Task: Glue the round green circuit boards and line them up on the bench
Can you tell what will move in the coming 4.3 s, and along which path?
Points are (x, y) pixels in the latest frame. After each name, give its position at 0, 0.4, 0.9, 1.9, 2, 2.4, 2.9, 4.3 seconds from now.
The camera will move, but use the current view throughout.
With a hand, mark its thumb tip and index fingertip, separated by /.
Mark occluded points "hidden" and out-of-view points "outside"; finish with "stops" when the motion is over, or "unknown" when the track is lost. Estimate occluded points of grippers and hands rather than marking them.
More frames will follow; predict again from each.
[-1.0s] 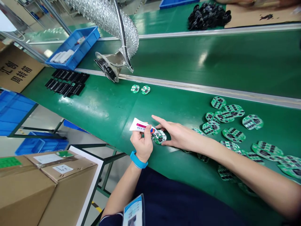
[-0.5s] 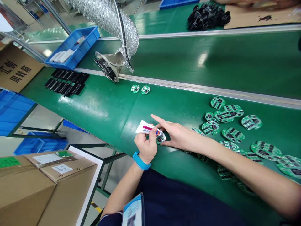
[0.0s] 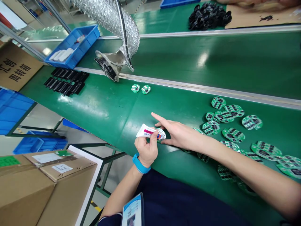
white glue tube: (148, 132) (130, 129) (113, 123) (116, 122) (116, 122) (115, 122) (117, 121) (140, 121)
round green circuit board: (161, 134) (159, 130) (145, 88) (127, 82) stops
round green circuit board: (198, 131) (198, 131) (198, 131) (198, 131) (198, 131) (198, 131) (198, 131) (160, 132)
left hand: (155, 133)/(153, 131) (132, 125)/(134, 125) (109, 119)/(114, 121) (112, 117)/(119, 120) (112, 117)/(119, 120) (113, 118)/(119, 121) (114, 117)/(118, 118) (145, 118)/(143, 121)
right hand: (162, 142)/(152, 114) (161, 136)/(154, 108) (145, 94)/(142, 69) (126, 85)/(129, 65) (126, 85)/(129, 65) (124, 86)/(128, 64) (156, 90)/(152, 77) (163, 135)/(154, 114)

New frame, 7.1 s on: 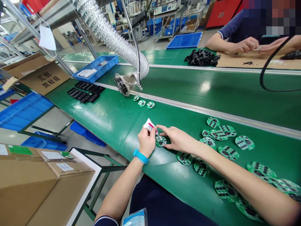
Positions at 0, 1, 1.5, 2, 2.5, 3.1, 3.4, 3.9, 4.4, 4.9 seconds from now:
white glue tube: (150, 127) (154, 133) (128, 128) (109, 127) (111, 126) (113, 126) (113, 125) (113, 125) (114, 126) (124, 125)
round green circuit board: (160, 141) (162, 141) (158, 138) (128, 110) (128, 106) stops
round green circuit board: (208, 143) (208, 143) (208, 143) (208, 143) (208, 143) (208, 143) (208, 143) (207, 141) (170, 132) (166, 133)
left hand: (154, 128)/(152, 131) (159, 134)/(157, 136) (128, 125)/(130, 127) (108, 123)/(110, 126) (110, 121)/(113, 124) (110, 121)/(113, 125) (112, 121)/(114, 123) (114, 121)/(114, 123) (113, 121)/(114, 124) (125, 121)/(126, 124)
right hand: (165, 145)/(155, 127) (165, 144)/(155, 126) (161, 141)/(154, 122) (132, 112)/(126, 100) (131, 108)/(125, 99) (130, 106)/(123, 98) (164, 112)/(158, 105) (215, 148)/(201, 135) (170, 139)/(174, 132) (167, 140)/(162, 126)

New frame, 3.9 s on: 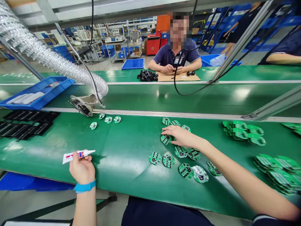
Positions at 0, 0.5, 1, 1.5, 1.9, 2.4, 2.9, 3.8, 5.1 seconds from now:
white glue tube: (77, 156) (78, 157) (91, 152) (119, 136) (123, 137) (124, 135) (123, 135) (126, 133) (131, 134)
round green circuit board: (166, 139) (139, 141) (136, 143) (137, 144) stops
left hand: (77, 151)/(78, 153) (75, 152)/(78, 154) (90, 147)/(93, 149) (124, 134)/(122, 137) (127, 136)/(126, 138) (127, 135)/(126, 138) (127, 134)/(125, 137) (130, 133)/(128, 135) (134, 135)/(132, 138)
right hand: (172, 142)/(162, 135) (141, 148)/(143, 140) (139, 150)/(132, 138) (138, 151)/(136, 141) stops

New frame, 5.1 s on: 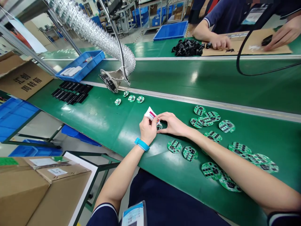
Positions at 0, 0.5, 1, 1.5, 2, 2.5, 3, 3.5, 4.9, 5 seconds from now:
white glue tube: (152, 116) (153, 119) (105, 121) (102, 122) (101, 122) (106, 122) (107, 122) (131, 130) (145, 131) (145, 131)
round green circuit board: (159, 126) (160, 126) (150, 119) (126, 107) stops
round green circuit board: (174, 146) (174, 146) (174, 146) (174, 146) (174, 146) (168, 146) (162, 141) (159, 139) (157, 141) (157, 141)
left hand: (156, 117)/(153, 120) (157, 120)/(154, 123) (106, 116)/(108, 119) (102, 119)/(103, 121) (104, 118)/(102, 120) (108, 119)/(106, 121) (110, 119)/(109, 121) (134, 128)/(132, 127) (149, 132)/(148, 132) (150, 131)/(148, 132)
right hand: (156, 133)/(155, 123) (156, 133)/(155, 123) (150, 125)/(149, 116) (128, 112)/(124, 106) (140, 116)/(134, 106) (173, 150)/(163, 142) (159, 148)/(165, 133) (158, 145)/(156, 133) (158, 146)/(154, 131) (158, 146)/(154, 131)

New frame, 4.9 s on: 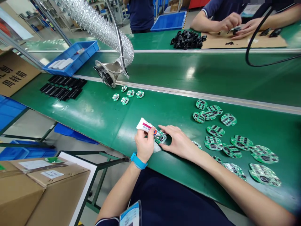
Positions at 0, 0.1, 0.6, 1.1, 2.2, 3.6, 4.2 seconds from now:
white glue tube: (148, 127) (147, 127) (147, 127) (151, 129) (114, 126) (133, 127) (150, 126)
round green circuit board: (160, 137) (160, 137) (160, 137) (162, 138) (150, 95) stops
round green circuit board: (196, 146) (196, 146) (196, 146) (196, 146) (196, 146) (166, 132) (166, 135)
left hand: (152, 128)/(150, 128) (152, 127)/(150, 128) (153, 128)/(150, 129) (158, 130)/(155, 129) (117, 121)/(116, 123) (137, 124)/(136, 125) (155, 126)/(152, 127)
right hand: (161, 142)/(156, 127) (161, 142)/(156, 127) (162, 143)/(156, 126) (162, 143)/(158, 124) (153, 100)/(150, 84) (165, 141)/(162, 128) (163, 144)/(163, 131)

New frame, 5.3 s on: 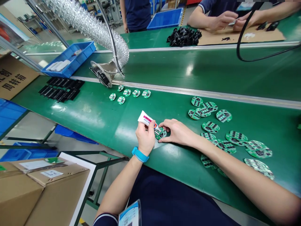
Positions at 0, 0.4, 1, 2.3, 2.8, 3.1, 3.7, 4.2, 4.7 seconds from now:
white glue tube: (148, 121) (148, 123) (155, 123) (112, 126) (114, 126) (116, 126) (118, 125) (129, 127) (143, 125)
round green circuit board: (160, 133) (161, 133) (164, 133) (130, 104) stops
round green circuit board: (194, 114) (194, 114) (194, 114) hidden (191, 117) (166, 129) (159, 129) (156, 132) (157, 134)
left hand: (154, 122)/(151, 124) (154, 123)/(150, 124) (159, 124)/(155, 125) (117, 121)/(114, 122) (119, 121)/(115, 122) (120, 122)/(117, 123) (122, 122)/(120, 122) (133, 123)/(131, 124) (149, 125)/(146, 124)
right hand: (159, 142)/(159, 129) (159, 142)/(159, 129) (159, 141)/(159, 129) (162, 110)/(156, 98) (180, 123)/(182, 115) (161, 132)/(166, 122) (165, 129)/(151, 124) (156, 140)/(156, 128) (157, 146)/(158, 131)

